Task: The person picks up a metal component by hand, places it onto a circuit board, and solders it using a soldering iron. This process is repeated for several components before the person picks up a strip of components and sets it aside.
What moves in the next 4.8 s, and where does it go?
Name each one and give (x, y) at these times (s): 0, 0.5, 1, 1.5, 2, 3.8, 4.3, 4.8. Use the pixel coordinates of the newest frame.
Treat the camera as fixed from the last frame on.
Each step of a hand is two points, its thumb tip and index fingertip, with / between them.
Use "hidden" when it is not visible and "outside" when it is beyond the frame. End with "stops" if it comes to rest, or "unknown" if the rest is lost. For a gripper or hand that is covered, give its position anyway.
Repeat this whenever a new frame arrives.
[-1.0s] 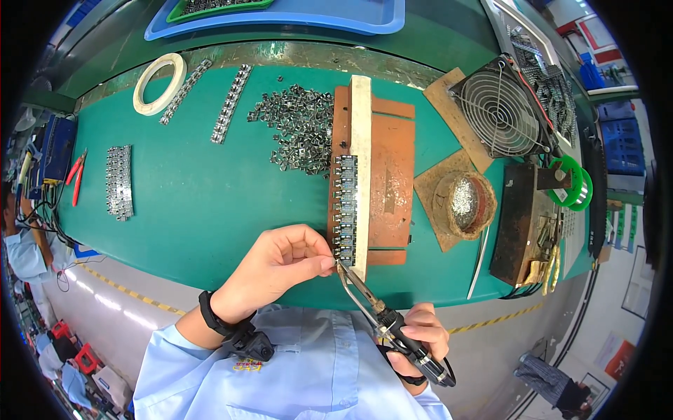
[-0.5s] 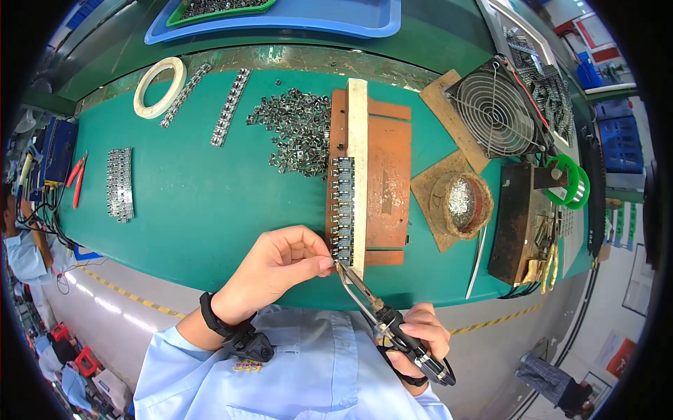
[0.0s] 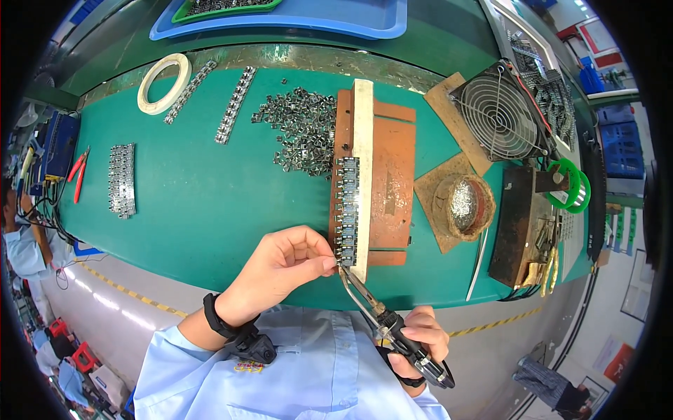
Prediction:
black soldering iron: (392, 325) (389, 326) (454, 280) (425, 269) (424, 270) (403, 267) (396, 267) (389, 267)
circuit board strip with metal components: (347, 211) (347, 211) (347, 211) (347, 211) (348, 209) hidden (367, 193) (346, 209)
right hand: (381, 354)/(405, 330) (378, 355)/(401, 330) (434, 298)/(466, 285) (400, 285)/(431, 269) (401, 283)/(431, 268) (372, 276)/(399, 266) unknown

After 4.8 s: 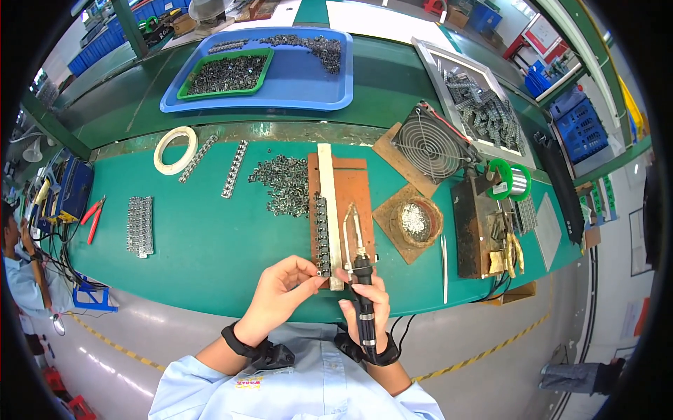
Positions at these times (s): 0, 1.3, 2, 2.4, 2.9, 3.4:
black soldering iron: (363, 278) (358, 277) (388, 294) (345, 243) (353, 243) (384, 262)
left hand: (319, 281)/(315, 274) (317, 271)/(317, 274) (320, 276)/(319, 282) (319, 278)/(319, 277) (318, 243)/(321, 236) (315, 249)/(317, 245)
right hand: (341, 298)/(357, 285) (331, 300)/(352, 284) (361, 324)/(379, 305) (332, 270)/(332, 247) (340, 277)/(336, 251) (347, 288)/(367, 264)

